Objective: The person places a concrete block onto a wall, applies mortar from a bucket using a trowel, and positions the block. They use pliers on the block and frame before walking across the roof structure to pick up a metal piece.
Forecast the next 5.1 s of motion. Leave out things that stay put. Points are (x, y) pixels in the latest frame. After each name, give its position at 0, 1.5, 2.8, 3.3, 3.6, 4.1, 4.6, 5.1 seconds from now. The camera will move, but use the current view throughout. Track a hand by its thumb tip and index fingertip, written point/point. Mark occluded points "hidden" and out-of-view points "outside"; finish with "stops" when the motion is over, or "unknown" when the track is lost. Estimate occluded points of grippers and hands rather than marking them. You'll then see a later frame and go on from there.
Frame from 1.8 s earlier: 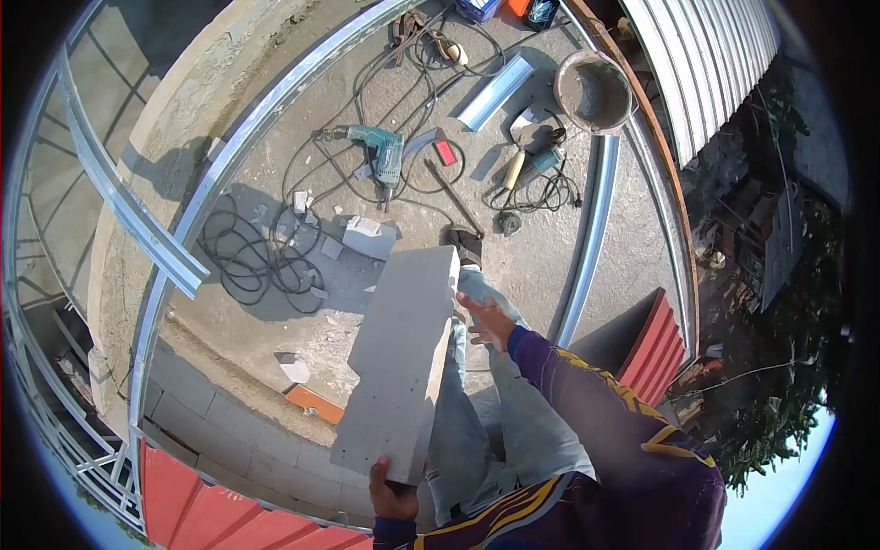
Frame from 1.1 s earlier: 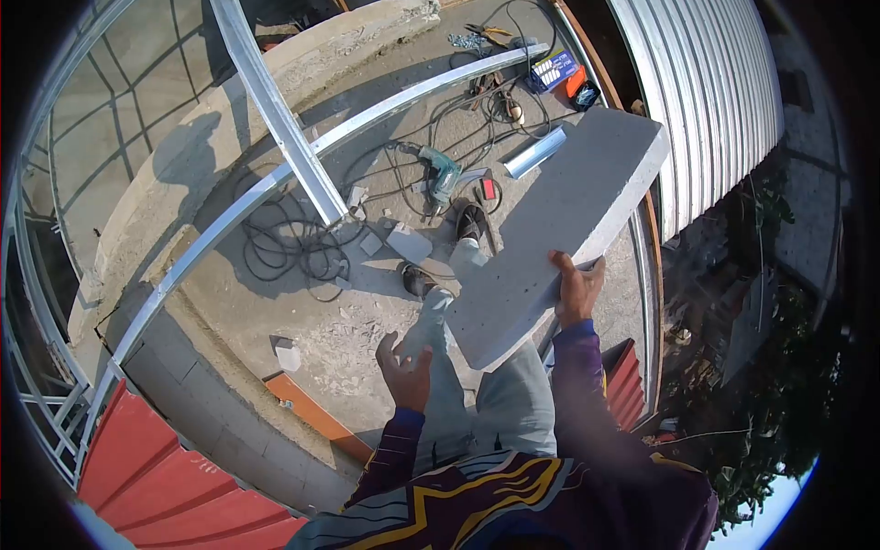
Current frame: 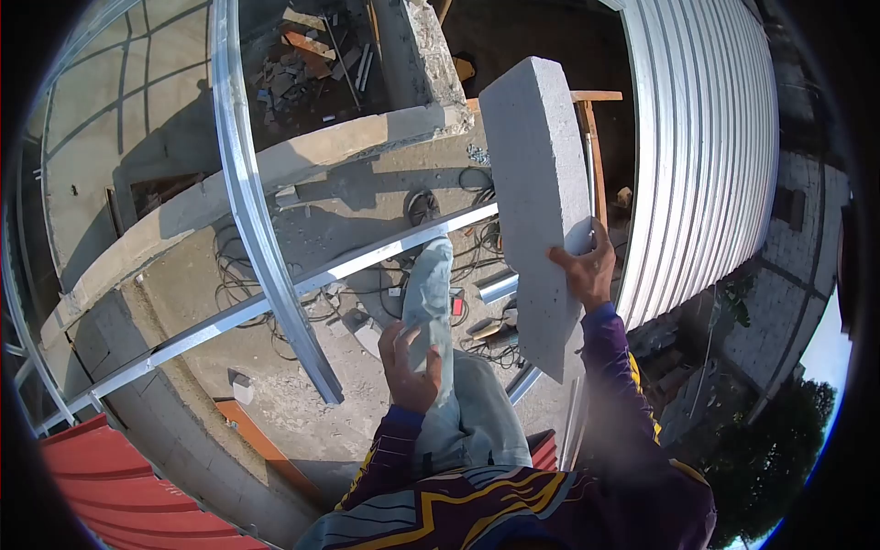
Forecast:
notched light grey concrete block: (540, 213) (448, 58) (440, 41) (446, 33) (441, 47) (449, 50) (447, 51) (440, 68)
left hand: (433, 350)/(416, 332) (462, 158)/(472, 166) (457, 115)/(433, 119) (475, 47)/(418, 28) (466, 42)/(420, 23) (468, 42)/(424, 26) (455, 37)/(414, 25) (447, 41)/(429, 33)
right hand: (555, 252)/(589, 224) (439, 68)/(473, 46) (430, 62)/(467, 33) (491, 156)/(499, 170) (486, 169)/(462, 173) (491, 167)/(475, 166) (491, 165)/(474, 165) (481, 171)/(455, 175)

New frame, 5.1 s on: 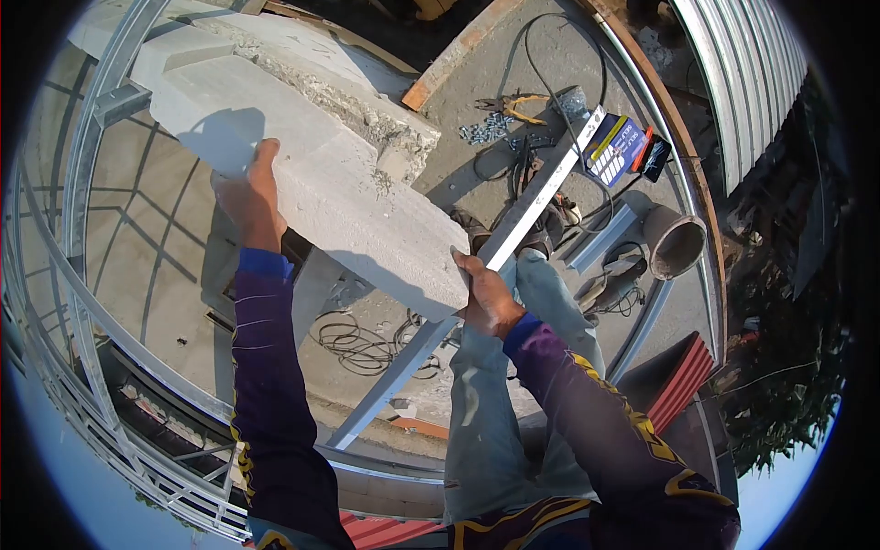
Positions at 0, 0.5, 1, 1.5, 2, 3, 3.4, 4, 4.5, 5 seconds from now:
notched light grey concrete block: (303, 179) (272, 263) (293, 285) (312, 286) (568, 245) (641, 277) (622, 265) stops
wooden-handled trowel: hidden hidden hidden hidden hidden hidden (621, 273) (621, 273) (621, 273) (604, 267)
left hand: (271, 141)/(252, 144) (276, 302)/(240, 290) (317, 325)/(276, 316) (347, 334)/(288, 319) (501, 313)/(487, 254) (494, 384)/(493, 361) (493, 380)/(493, 360) (496, 376)/(497, 358) (501, 373)/(502, 354) (604, 289)/(613, 272)
right hand: (462, 248)/(440, 255) (410, 142)/(433, 124) (387, 116)/(390, 107) (503, 226)/(510, 201) (636, 274)/(588, 225) (616, 303)/(638, 303) (593, 288)/(614, 292) (597, 290)/(613, 292) (620, 289)/(611, 287) (593, 290)/(594, 294)

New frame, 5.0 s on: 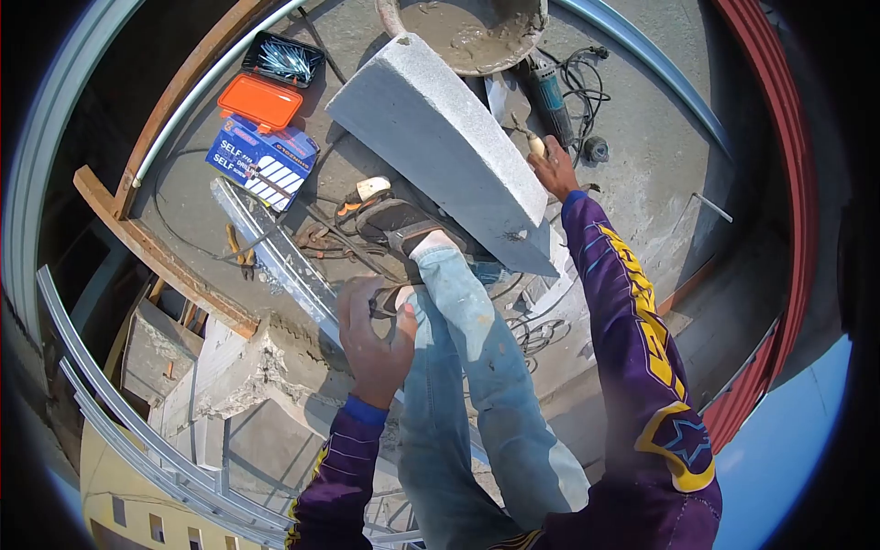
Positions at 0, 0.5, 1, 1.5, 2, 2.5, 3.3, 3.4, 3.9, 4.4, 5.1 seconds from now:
notched light grey concrete block: (443, 154) (457, 165) (469, 163) stops
round mortar bucket: (463, 21) (463, 21) (463, 1) (483, 13) (136, 265) (190, 533) (305, 487) (318, 468) (373, 457) (370, 470) (372, 470)
wooden-handled trowel: (506, 113) (547, 116) (565, 100) (594, 178) (569, 151) (193, 441) (267, 468) (245, 458) (224, 414) (242, 402) (256, 373)
left hand: (405, 309)/(382, 283) (402, 115)/(352, 101) (402, 0)/outside (434, 15)/(421, 22) (112, 347)/(78, 287) outside/(164, 532) (326, 516)/(326, 516) (346, 500)/(339, 500) (394, 505)/(386, 497) (387, 517)/(376, 503) (387, 517)/(387, 517)
right hand: (529, 155)/(542, 148) (542, 164)/(557, 170) (554, 146)/(561, 150) (578, 228)/(586, 231) (673, 352)/(703, 270) (210, 499)/(179, 483) (281, 513)/(267, 489) (266, 499)/(255, 476) (247, 433)/(234, 424) (279, 426)/(254, 415) (305, 398)/(279, 390)

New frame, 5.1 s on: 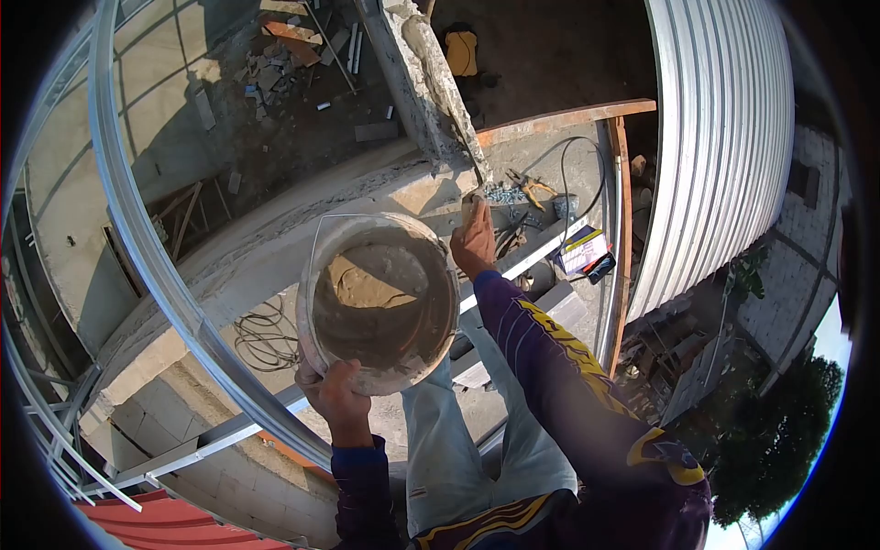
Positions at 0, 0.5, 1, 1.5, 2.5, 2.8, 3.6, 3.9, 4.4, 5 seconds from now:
round mortar bucket: (378, 304) (387, 326) (394, 315) (400, 307) (368, 278) (359, 276) (364, 274) (363, 267) (349, 206) (354, 163)
wooden-handled trowel: (474, 158) (463, 194) (526, 245) (458, 296) (483, 178) (453, 127) (455, 86) (467, 83) (442, 164) (430, 173)
left hand: (348, 362)/(340, 360) (354, 387)/(343, 363) (363, 363)/(359, 342) (390, 327)/(393, 279) (331, 328)/(319, 289) (325, 327)/(320, 299) (330, 328)/(322, 295) (332, 318)/(328, 287) (336, 239)/(336, 191) (319, 201)/(312, 165)
right hand: (462, 226)/(477, 199) (460, 251)/(470, 226) (533, 328)/(543, 296) (523, 327)/(527, 310) (481, 236)/(490, 219) (454, 186)/(464, 175) (450, 141)/(462, 125) (464, 151)/(474, 141) (515, 233)/(517, 203) (485, 251)/(496, 229)

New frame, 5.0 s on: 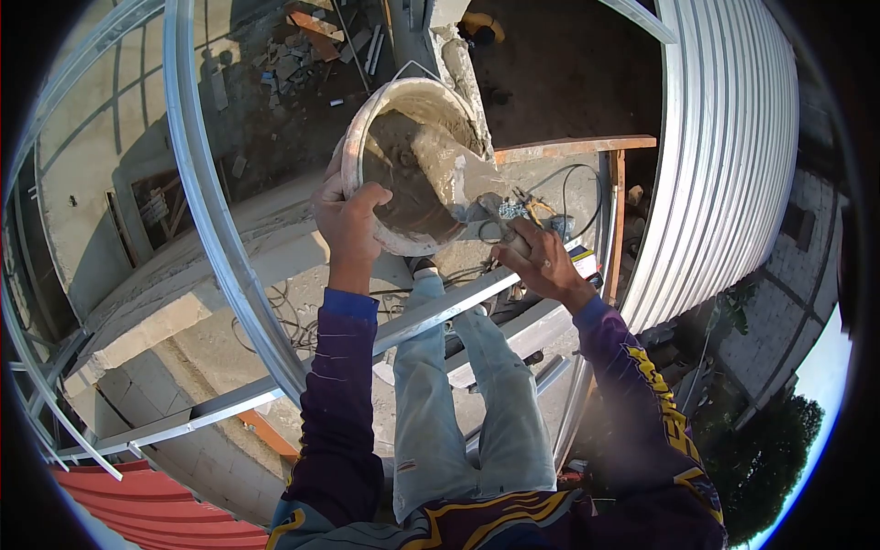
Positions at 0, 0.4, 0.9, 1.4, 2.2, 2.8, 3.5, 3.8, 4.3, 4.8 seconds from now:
round mortar bucket: (413, 166) (406, 144) (384, 177) (390, 205) (404, 149) (382, 137) (377, 187) (382, 186) (375, 269) (377, 273)
wooden-handled trowel: (465, 183) (500, 133) (487, 137) (463, 60) (446, 169) (483, 73) (478, 60) (506, 72) (452, 38) outside
left hand: (379, 192)/(376, 162) (374, 168)/(363, 142) (352, 216)/(345, 195) (361, 250)/(359, 227) (396, 172)/(404, 145) (353, 170)/(344, 154) (348, 230)/(346, 218) (350, 239)/(345, 234) (342, 343)/(326, 300) (348, 339)/(331, 297)
right hand: (503, 251)/(511, 235) (504, 209)/(515, 196) (487, 189)/(499, 182) (461, 100)/(470, 100) (477, 207)/(484, 197) (480, 131)/(486, 126) (469, 111)/(474, 109) (490, 125)/(487, 118) (388, 73)/(410, 70) (408, 5)/(439, 1)

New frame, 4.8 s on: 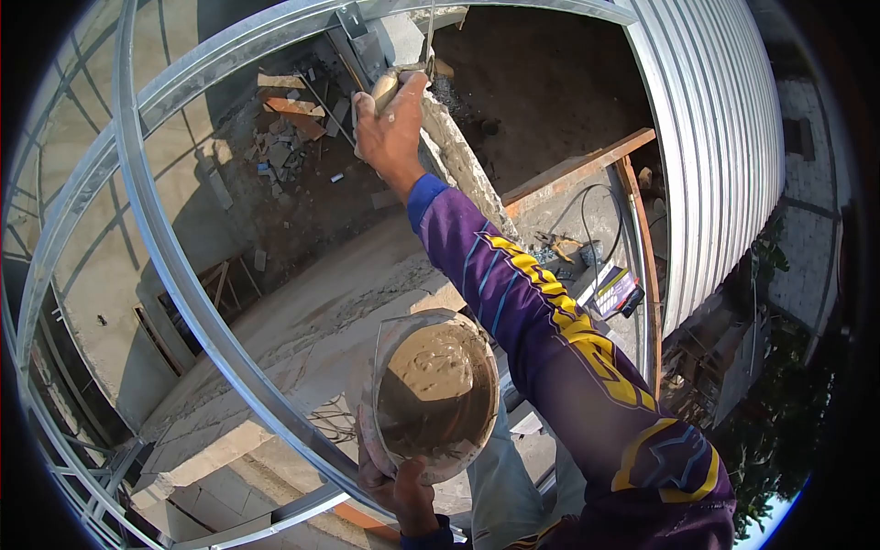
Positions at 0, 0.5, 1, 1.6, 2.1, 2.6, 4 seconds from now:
round mortar bucket: (428, 396) (404, 352) (414, 339) (390, 330) (419, 363) (413, 379) (462, 385)
wooden-handled trowel: (429, 48) (519, 314) (478, 333) (479, 165) (439, 124) (397, 73) (526, 132)
left hand: (415, 464)/(390, 428) (401, 397)/(386, 358) (395, 389)/(386, 363) (371, 390)/(354, 370) (409, 424)/(390, 392) (412, 436)/(399, 413) (441, 443)/(429, 411)
right hand: (371, 97)/(401, 81) (612, 363)/(614, 331) (540, 375)/(536, 344) (536, 273)/(531, 268) (469, 150)/(478, 158) (396, 4)/outside (559, 235)/(564, 220)

